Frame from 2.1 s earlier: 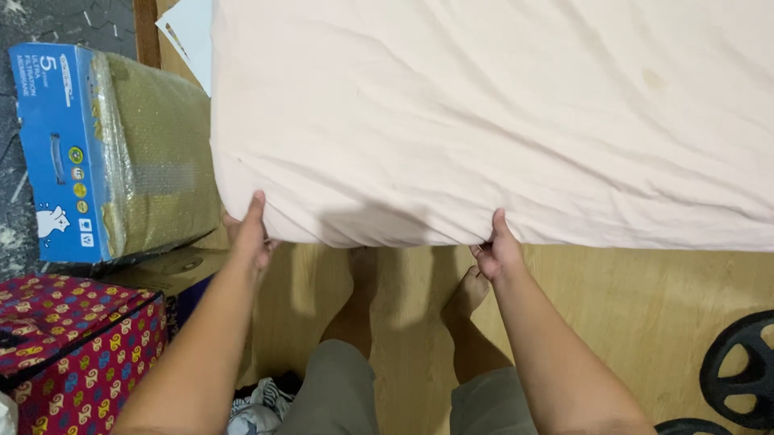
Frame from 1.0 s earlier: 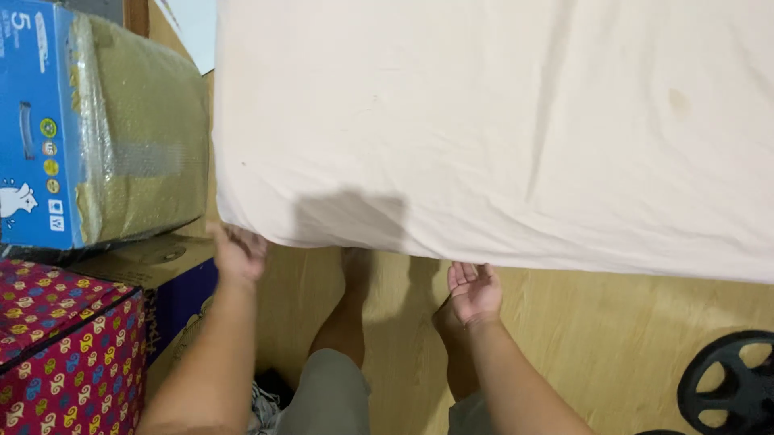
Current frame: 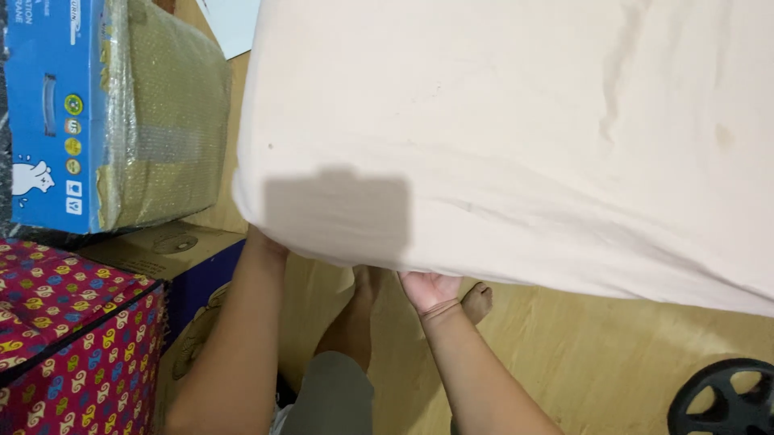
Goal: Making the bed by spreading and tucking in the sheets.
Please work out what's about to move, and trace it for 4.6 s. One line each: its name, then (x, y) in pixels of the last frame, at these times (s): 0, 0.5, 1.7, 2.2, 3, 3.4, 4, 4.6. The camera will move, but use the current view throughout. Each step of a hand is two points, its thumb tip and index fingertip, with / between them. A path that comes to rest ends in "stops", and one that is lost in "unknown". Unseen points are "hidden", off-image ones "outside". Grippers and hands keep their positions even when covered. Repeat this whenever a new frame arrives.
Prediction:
pale pink bed sheet: (514, 143) (512, 150) (511, 172) (524, 179) (523, 169) (518, 170) (517, 160) (528, 155)
left hand: (287, 176)/(313, 164) (355, 202)/(370, 193) (413, 233)/(414, 233) (423, 229)/(469, 212) (416, 221)/(442, 211) (412, 243)/(429, 231) (465, 238)/(469, 227) (457, 230)/(459, 217)
right hand: (455, 237)/(429, 223) (447, 224)/(419, 204) (556, 269)/(546, 264) (576, 270)/(556, 256) (564, 255)/(556, 248) (600, 250)/(577, 226) (614, 249)/(580, 210) (579, 245)/(545, 233)

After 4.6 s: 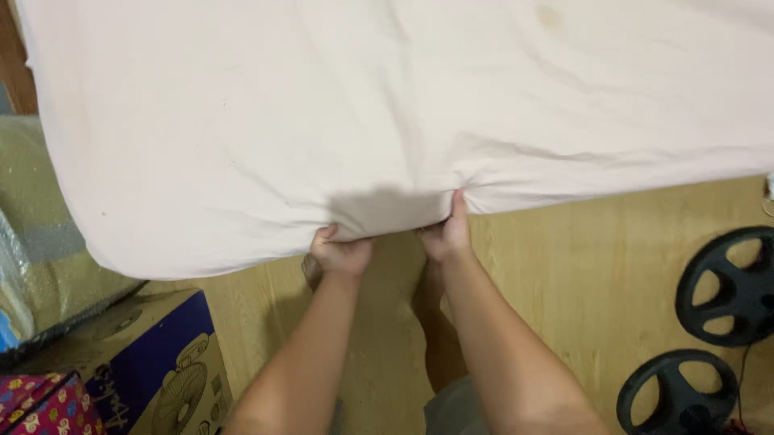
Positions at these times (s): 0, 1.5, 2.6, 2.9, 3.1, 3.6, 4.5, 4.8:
pale pink bed sheet: (387, 118) outside (661, 62) (660, 71) (671, 56) (742, 23) (668, 31) (623, 49)
left hand: (332, 222)/(342, 206) (588, 179)/(585, 189) (580, 168)/(559, 202) (546, 193)/(557, 175) (571, 187)/(577, 168) (716, 107)/(701, 95) (679, 112)/(673, 105) (539, 200)/(555, 182)
right hand: (463, 191)/(437, 189) (773, 207)/(724, 208) outside/(757, 170) outside outside outside (758, 129)/(728, 116) (742, 144)/(709, 129)

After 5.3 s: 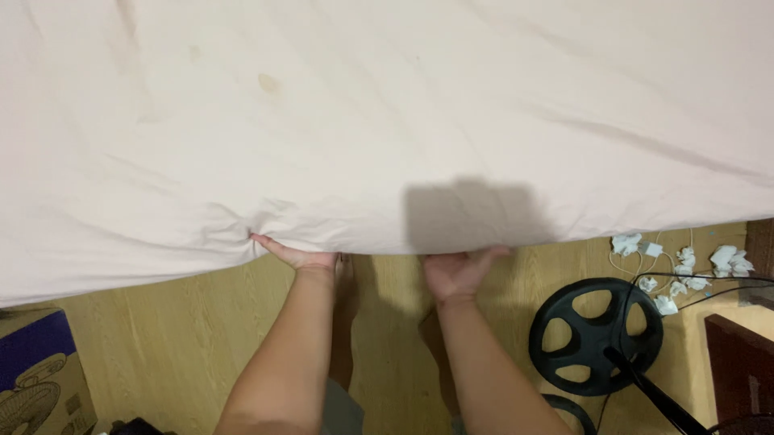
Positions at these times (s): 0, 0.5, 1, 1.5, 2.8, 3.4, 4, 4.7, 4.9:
pale pink bed sheet: (375, 130) (364, 131) (370, 100) (448, 100) outside (618, 6) outside outside outside
left hand: (252, 239)/(290, 198) (264, 240)/(306, 221) (301, 234)/(330, 243) (480, 243)/(459, 235) outside (716, 232)/outside (696, 231)/(720, 193) outside outside
right hand: (510, 254)/(465, 223) (477, 217)/(453, 218) (543, 235)/(504, 206) (561, 224)/(531, 224) (691, 193)/(658, 167) (680, 196)/(652, 168) (722, 245)/(667, 229) outside outside

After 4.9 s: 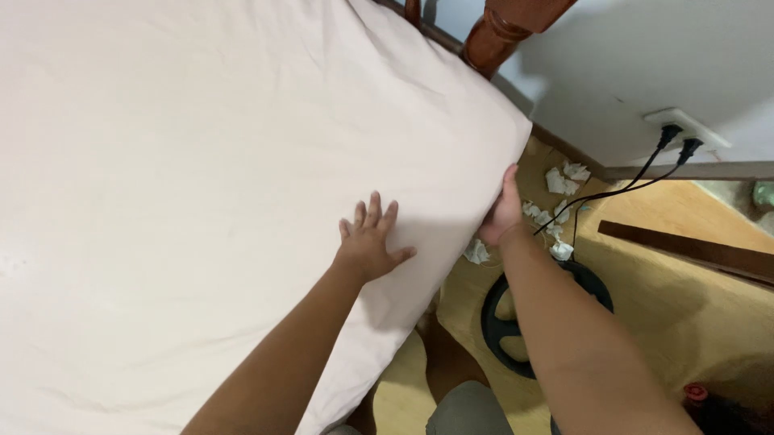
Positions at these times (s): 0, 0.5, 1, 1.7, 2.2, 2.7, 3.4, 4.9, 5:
pale pink bed sheet: (230, 199) (281, 156) (257, 148) (256, 157) (258, 168) (263, 178) (267, 192) (195, 288) (195, 296)
left hand: (415, 253)/(393, 203) (528, 77)/(510, 52) (455, 139)/(437, 109) (514, 114)/(519, 108) (509, 141)/(499, 107) (528, 143)/(524, 93) (457, 204)/(446, 157) (319, 413)/(316, 389) (317, 421)/(310, 393)
right hand: (521, 163)/(485, 174) (452, 202)/(413, 184) (431, 145)/(414, 137) (486, 152)/(461, 154) (486, 113)/(466, 99) (482, 122)/(457, 110) (500, 112)/(512, 103) (415, 284)/(420, 299) (411, 291)/(413, 305)

